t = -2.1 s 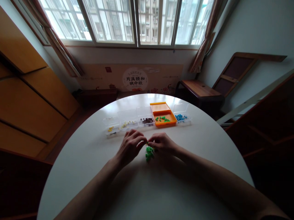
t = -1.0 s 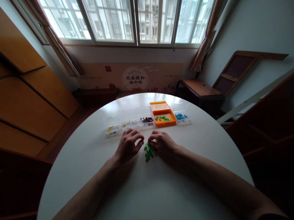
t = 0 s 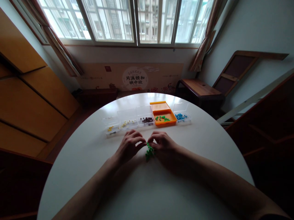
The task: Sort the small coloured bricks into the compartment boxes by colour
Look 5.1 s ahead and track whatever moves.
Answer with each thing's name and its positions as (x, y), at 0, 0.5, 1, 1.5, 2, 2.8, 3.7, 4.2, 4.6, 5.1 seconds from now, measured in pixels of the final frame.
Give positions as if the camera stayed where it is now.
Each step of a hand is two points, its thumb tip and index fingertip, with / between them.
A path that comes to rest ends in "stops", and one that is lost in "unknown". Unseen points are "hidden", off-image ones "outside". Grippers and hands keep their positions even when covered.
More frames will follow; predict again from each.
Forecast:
small green brick: (148, 145) (152, 133) (167, 118) hidden hidden hidden hidden hidden hidden hidden
small green brick: hidden hidden hidden hidden (148, 142) (164, 118) hidden hidden hidden hidden
small green brick: hidden hidden hidden hidden hidden hidden hidden (148, 142) (149, 143) (166, 119)
left hand: (147, 143)/(145, 144) (147, 143)/(146, 142) (144, 143)/(146, 144) (147, 147)/(150, 148) (146, 141)/(147, 141) (148, 144)/(146, 144) (147, 148)/(149, 149) (147, 140)/(146, 142) (149, 142)/(148, 144) (149, 144)/(150, 144)
right hand: (150, 144)/(148, 145) (154, 134)/(154, 135) (168, 117)/(166, 118) (164, 122)/(161, 122) (150, 139)/(148, 138) (164, 117)/(163, 115) (165, 122)/(163, 121) (148, 144)/(149, 145) (149, 144)/(149, 146) (166, 117)/(164, 120)

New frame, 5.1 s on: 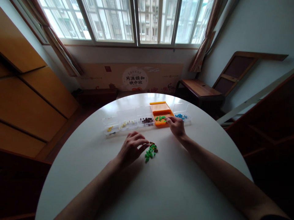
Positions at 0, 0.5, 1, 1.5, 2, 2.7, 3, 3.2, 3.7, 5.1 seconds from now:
small green brick: hidden hidden hidden (146, 142) (151, 134) hidden hidden hidden hidden hidden
small green brick: hidden hidden hidden hidden (146, 150) (146, 150) (147, 146) (148, 144) (150, 135) hidden
left hand: (149, 145)/(150, 145) (141, 149)/(148, 148) (144, 152)/(147, 153) (145, 141)/(144, 143) (146, 141)/(146, 140) (143, 150)/(146, 148) (146, 148)/(147, 150) (146, 144)/(146, 145) (146, 142)/(146, 140) (142, 150)/(143, 148)
right hand: (166, 118)/(164, 120) (169, 118)/(167, 118) (165, 123)/(162, 122) (148, 144)/(148, 146) (152, 135)/(151, 138) (165, 121)/(162, 120) (160, 126)/(157, 126) (153, 136)/(150, 137) (151, 138)/(150, 139) (165, 121)/(163, 122)

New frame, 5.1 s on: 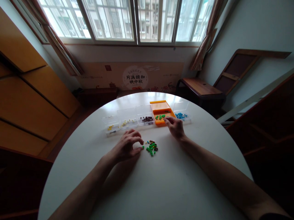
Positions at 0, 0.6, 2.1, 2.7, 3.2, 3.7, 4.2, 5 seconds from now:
small green brick: hidden hidden (147, 149) (147, 139) (156, 120) (170, 114) hidden hidden
left hand: (141, 148)/(143, 146) (143, 145)/(144, 147) (145, 149)/(148, 149) (146, 139)/(146, 139) (148, 142)/(146, 140) (146, 146)/(150, 144) (149, 147)/(151, 147) (148, 142)/(148, 143)
right hand: (165, 119)/(163, 120) (158, 126)/(156, 128) (168, 117)/(165, 116) (148, 142)/(145, 142) (157, 122)/(154, 122) (171, 114)/(169, 112) (164, 121)/(161, 119) (156, 129)/(154, 129)

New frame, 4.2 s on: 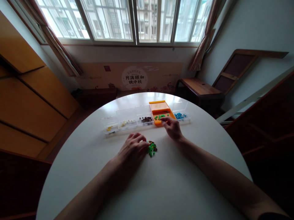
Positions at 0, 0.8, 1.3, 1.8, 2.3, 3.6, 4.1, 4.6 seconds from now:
small green brick: hidden (148, 143) (137, 164) (140, 156) (142, 148) (149, 137) (168, 115) hidden
left hand: (148, 148)/(150, 147) (146, 143)/(147, 144) (143, 139)/(144, 141) (133, 173)/(130, 168) (142, 149)/(140, 150) (148, 138)/(148, 140) (147, 143)/(150, 143) (149, 150)/(150, 151)
right hand: (162, 121)/(160, 120) (155, 130)/(152, 129) (148, 141)/(146, 141) (150, 140)/(148, 141) (151, 139)/(149, 140) (151, 137)/(150, 137) (169, 115)/(168, 113) (165, 120)/(163, 119)

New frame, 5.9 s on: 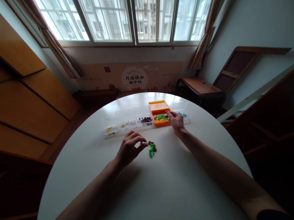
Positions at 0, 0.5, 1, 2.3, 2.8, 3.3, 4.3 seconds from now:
small green brick: hidden (151, 153) (147, 143) hidden hidden hidden hidden
left hand: (148, 144)/(146, 144) (151, 155)/(152, 156) (146, 142)/(145, 142) (151, 157)/(153, 157) (146, 139)/(146, 140) (146, 138)/(144, 142) (152, 155)/(155, 155)
right hand: (167, 112)/(165, 112) (164, 117)/(162, 116) (149, 139)/(146, 137) (163, 119)/(162, 116) (151, 135)/(149, 133) (146, 139)/(147, 141) (166, 118)/(163, 116)

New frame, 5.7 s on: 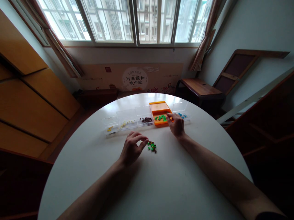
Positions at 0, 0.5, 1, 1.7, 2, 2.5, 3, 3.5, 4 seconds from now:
small green brick: hidden hidden (148, 139) (153, 130) (167, 116) hidden hidden hidden hidden
small green brick: hidden hidden hidden hidden hidden hidden (152, 147) (151, 143) (147, 139)
left hand: (148, 139)/(148, 141) (148, 147)/(151, 148) (148, 140)/(147, 141) (148, 139)/(146, 142) (148, 139)/(146, 142) (150, 146)/(152, 144) (151, 149)/(154, 150) (151, 143)/(151, 143) (148, 138)/(146, 140)
right hand: (168, 117)/(166, 115) (167, 119)/(164, 119) (150, 141)/(149, 140) (153, 131)/(153, 132) (167, 114)/(166, 116) (167, 116)/(166, 117) (164, 120)/(162, 121) (158, 126)/(156, 126) (147, 141)/(149, 140)

